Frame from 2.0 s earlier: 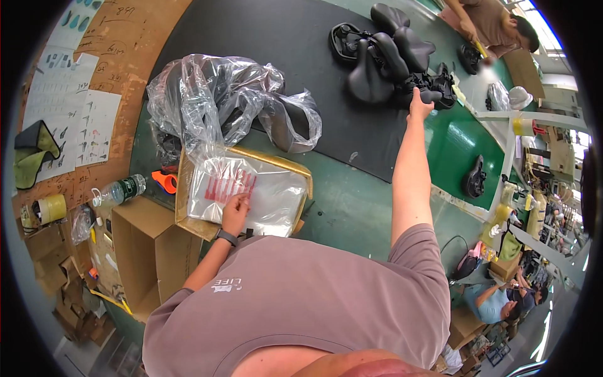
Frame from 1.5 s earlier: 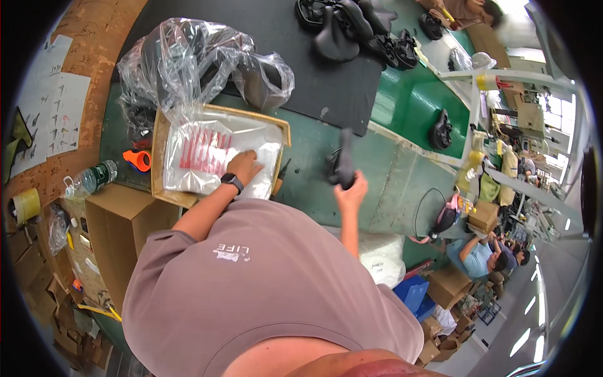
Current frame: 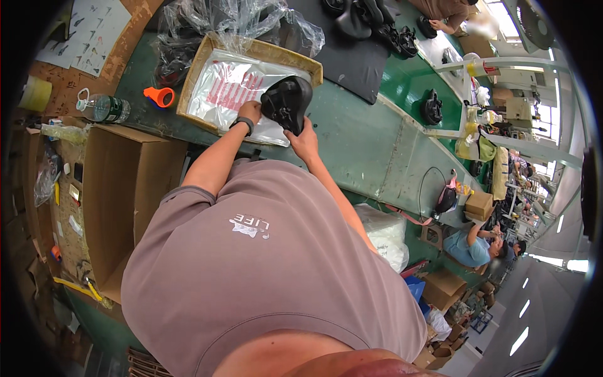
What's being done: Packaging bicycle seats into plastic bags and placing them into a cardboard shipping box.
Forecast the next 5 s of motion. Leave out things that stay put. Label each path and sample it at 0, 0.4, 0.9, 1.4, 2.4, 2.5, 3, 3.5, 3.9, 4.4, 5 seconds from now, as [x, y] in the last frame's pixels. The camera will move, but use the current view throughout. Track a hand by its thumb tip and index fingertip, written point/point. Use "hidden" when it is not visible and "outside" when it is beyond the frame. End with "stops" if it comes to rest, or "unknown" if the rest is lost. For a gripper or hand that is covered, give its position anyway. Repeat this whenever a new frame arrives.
black bicycle seat: [287, 102] [274, 97] [325, 74] [305, 2] outside stops
black bicycle seat: [371, 9] [371, 9] [371, 9] [371, 9] [371, 9] [329, 150] [337, 144] [295, 90] [319, 96] [321, 106] [299, 26]
black bicycle seat: [351, 24] [351, 24] [351, 24] [351, 24] [351, 24] [351, 24] [351, 24] [351, 24] [351, 24] [351, 24] [357, 36]
clear plastic bag: [240, 94] [251, 91] [331, 71] outside outside stops
clear plastic bag: hidden hidden hidden [272, 78] [252, 96] [251, 96] [251, 95] [245, 95] [270, 118] [349, 101] [296, 27]
left hand: [261, 105]/[262, 104] [269, 104]/[270, 105] [285, 95]/[288, 90] [285, 12]/[285, 15] [292, 111]/[286, 111] [289, 110]/[285, 111] [275, 107]/[274, 112] [297, 123]/[299, 125] [258, 120]/[263, 125] [374, 145]/[377, 145] [282, 32]/[282, 38]
right hand: [288, 132]/[305, 117] [287, 127]/[292, 102] [317, 107]/[323, 96] [350, 49]/[358, 52] [318, 159]/[316, 161] [326, 157]/[338, 148] [329, 168]/[332, 161] [315, 127]/[304, 119] [348, 142]/[332, 128] [352, 146]/[371, 114] [363, 38]/[376, 48]

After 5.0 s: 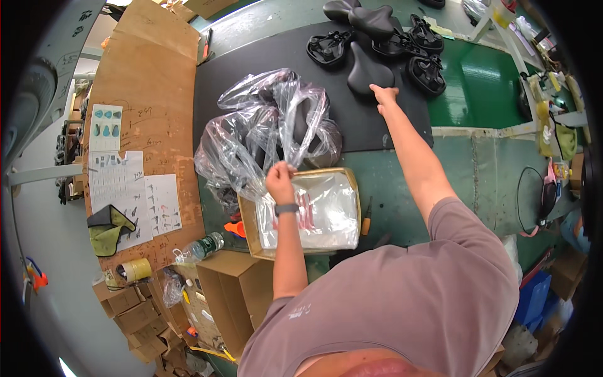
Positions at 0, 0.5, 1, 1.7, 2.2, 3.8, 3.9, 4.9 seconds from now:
black bicycle seat: [303, 118] [312, 103] stops
black bicycle seat: [367, 74] [400, 139] [403, 220] [345, 221] [358, 219] [293, 152] stops
black bicycle seat: [426, 74] [426, 74] [426, 74] [426, 74] [426, 74] [427, 83] [435, 92] [414, 217]
clear plastic bag: [300, 124] [312, 104] stops
clear plastic bag: [311, 212] [307, 212] [308, 212] [301, 244] [314, 262] [285, 156] stops
left hand: [282, 161]/[288, 163] [340, 210]/[335, 211] [336, 207]/[335, 208] [332, 255]/[336, 258] [275, 255]/[278, 256] [308, 228]/[308, 224] [309, 227]/[310, 223] [346, 216]/[343, 214]
right hand: [371, 80]/[392, 76] [410, 145]/[431, 131] [411, 238]/[424, 209] [370, 273]/[359, 254] [371, 287]/[360, 266] [451, 98]/[434, 85] [449, 110]/[431, 96] [410, 250]/[433, 233]

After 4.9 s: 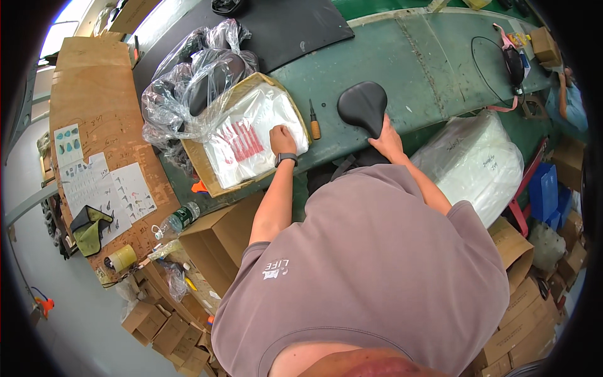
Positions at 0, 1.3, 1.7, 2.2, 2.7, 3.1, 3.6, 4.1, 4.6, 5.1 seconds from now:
black bicycle seat: [364, 107] [362, 125] [362, 115] [268, 131] [285, 105] [268, 116] [191, 71] [186, 77] stops
black bicycle seat: hidden hidden hidden hidden outside outside outside outside [357, 21] [373, 79]
clear plastic bag: [254, 137] [257, 135] [251, 137] [235, 149] [261, 164] [247, 126] [191, 78] [186, 85] stops
left hand: [289, 125]/[286, 126] [294, 120]/[290, 123] [275, 131]/[276, 132] [257, 144]/[262, 144] [226, 189]/[228, 183] [274, 159]/[278, 163] [184, 102]/[184, 102] [209, 142]/[194, 145] [286, 127]/[281, 129] [290, 126]/[290, 128]
right hand: [372, 139]/[389, 113] [378, 147]/[375, 146] [370, 132]/[367, 130] [292, 150]/[285, 138] [307, 146]/[294, 141] [298, 141]/[291, 109] [268, 31]/[263, 22] outside [377, 20]/[357, 20] [364, 113]/[387, 92]

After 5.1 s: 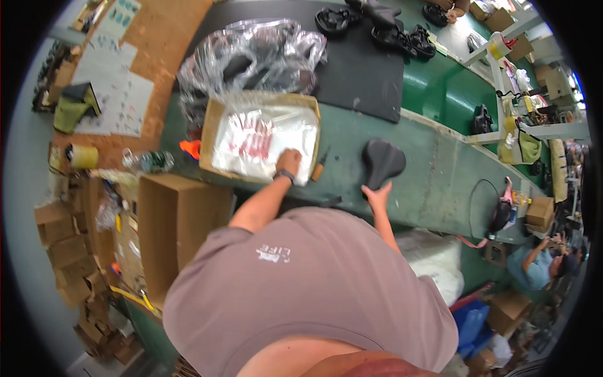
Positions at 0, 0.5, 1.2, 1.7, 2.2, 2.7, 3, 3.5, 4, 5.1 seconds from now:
black bicycle seat: [383, 162] [365, 185] [284, 138] [262, 127] [213, 116] [165, 119] [167, 110] [177, 105] stops
black bicycle seat: [389, 38] [389, 38] [389, 38] [389, 38] [389, 38] [389, 38] [389, 38] [389, 38] [389, 38] [359, 145]
black bicycle seat: [420, 42] [420, 42] [420, 42] [420, 42] [420, 42] [420, 42] [420, 42] [420, 42] [413, 39] [376, 120]
clear plastic bag: [264, 141] [259, 143] [241, 152] [232, 164] [172, 124] [170, 115] [171, 109] stops
clear plastic bag: hidden hidden hidden hidden hidden [205, 115] [260, 138] [262, 135] [267, 137] [267, 137]
left hand: [297, 156]/[295, 156] [284, 153]/[277, 149] [281, 162]/[282, 164] [182, 174]/[186, 173] [179, 171]/[185, 167] [166, 116]/[170, 115] [186, 107]/[181, 105] [294, 143]/[290, 130] [314, 94]/[310, 90] [317, 96]/[314, 96]
right hand: [359, 184]/[386, 179] [373, 192]/[363, 195] [289, 172]/[285, 162] [256, 174]/[252, 164] [206, 156]/[214, 138] [234, 136]/[238, 132] [291, 157]/[305, 155] [354, 129]/[361, 121] [389, 32]/[412, 24] [373, 125]/[372, 101]

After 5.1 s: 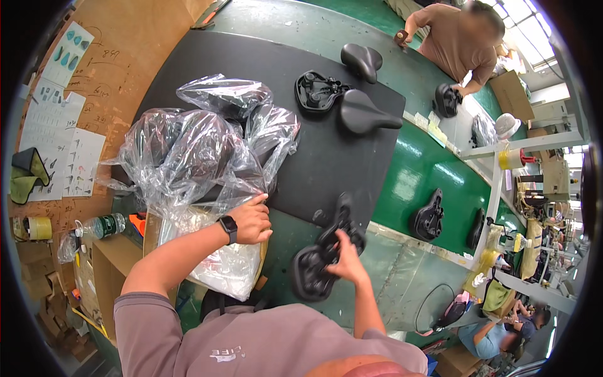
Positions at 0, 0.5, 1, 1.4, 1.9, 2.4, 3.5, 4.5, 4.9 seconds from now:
black bicycle seat: [314, 270] [285, 289] stops
black bicycle seat: [344, 231] [320, 261] stops
black bicycle seat: [366, 113] [366, 113] [366, 113] [368, 198] [355, 237] stops
black bicycle seat: [361, 61] [358, 58] [356, 81] [343, 158] [295, 235] [295, 235] [295, 235] [294, 272] [258, 322]
black bicycle seat: hidden hidden hidden [414, 166] [414, 161] [390, 253] stops
black bicycle seat: [318, 92] [318, 92] [318, 92] [318, 92] [318, 92] [318, 92] [321, 196] [281, 234] [281, 234]
left hand: [270, 232]/[268, 226] [274, 237]/[272, 220] [272, 237]/[271, 220] [272, 234]/[272, 221] [271, 233]/[271, 221] [269, 235]/[267, 224] [274, 229]/[262, 220] [240, 308]/[237, 285] [249, 324]/[251, 296]
right hand: [332, 264]/[340, 232] [361, 70]/[374, 54] [363, 97]/[367, 82] [350, 191]/[350, 170] [402, 163]/[423, 152] [378, 204]/[384, 197] [328, 235]/[349, 203] [292, 306]/[313, 287] [250, 349]/[277, 340]

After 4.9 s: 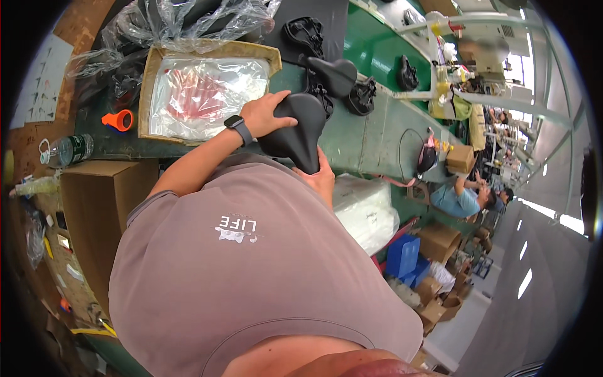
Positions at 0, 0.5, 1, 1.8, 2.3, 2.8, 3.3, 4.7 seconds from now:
black bicycle seat: [318, 94] [318, 94] [318, 94] [318, 94] [318, 94] [318, 94] [318, 94] [326, 114]
black bicycle seat: [297, 129] [286, 134] [357, 153] [326, 143] [245, 100] [269, 87] [257, 75] hidden
clear plastic bag: [207, 96] [207, 96] [205, 98] [207, 97] [185, 109] [204, 122] [242, 73] hidden
left hand: [294, 122]/[289, 93] [280, 128]/[273, 101] [249, 107]/[244, 106] [251, 108]/[247, 109] [231, 128]/[232, 127] [175, 116]/[181, 117] [232, 126]/[231, 113] [214, 119]/[210, 116]
right hand: [296, 169]/[320, 146] [281, 175]/[303, 152] [356, 201]/[332, 183] [312, 170]/[313, 158] [248, 137]/[245, 121] [261, 145]/[250, 123] [251, 136]/[255, 101] [356, 107]/[339, 107]

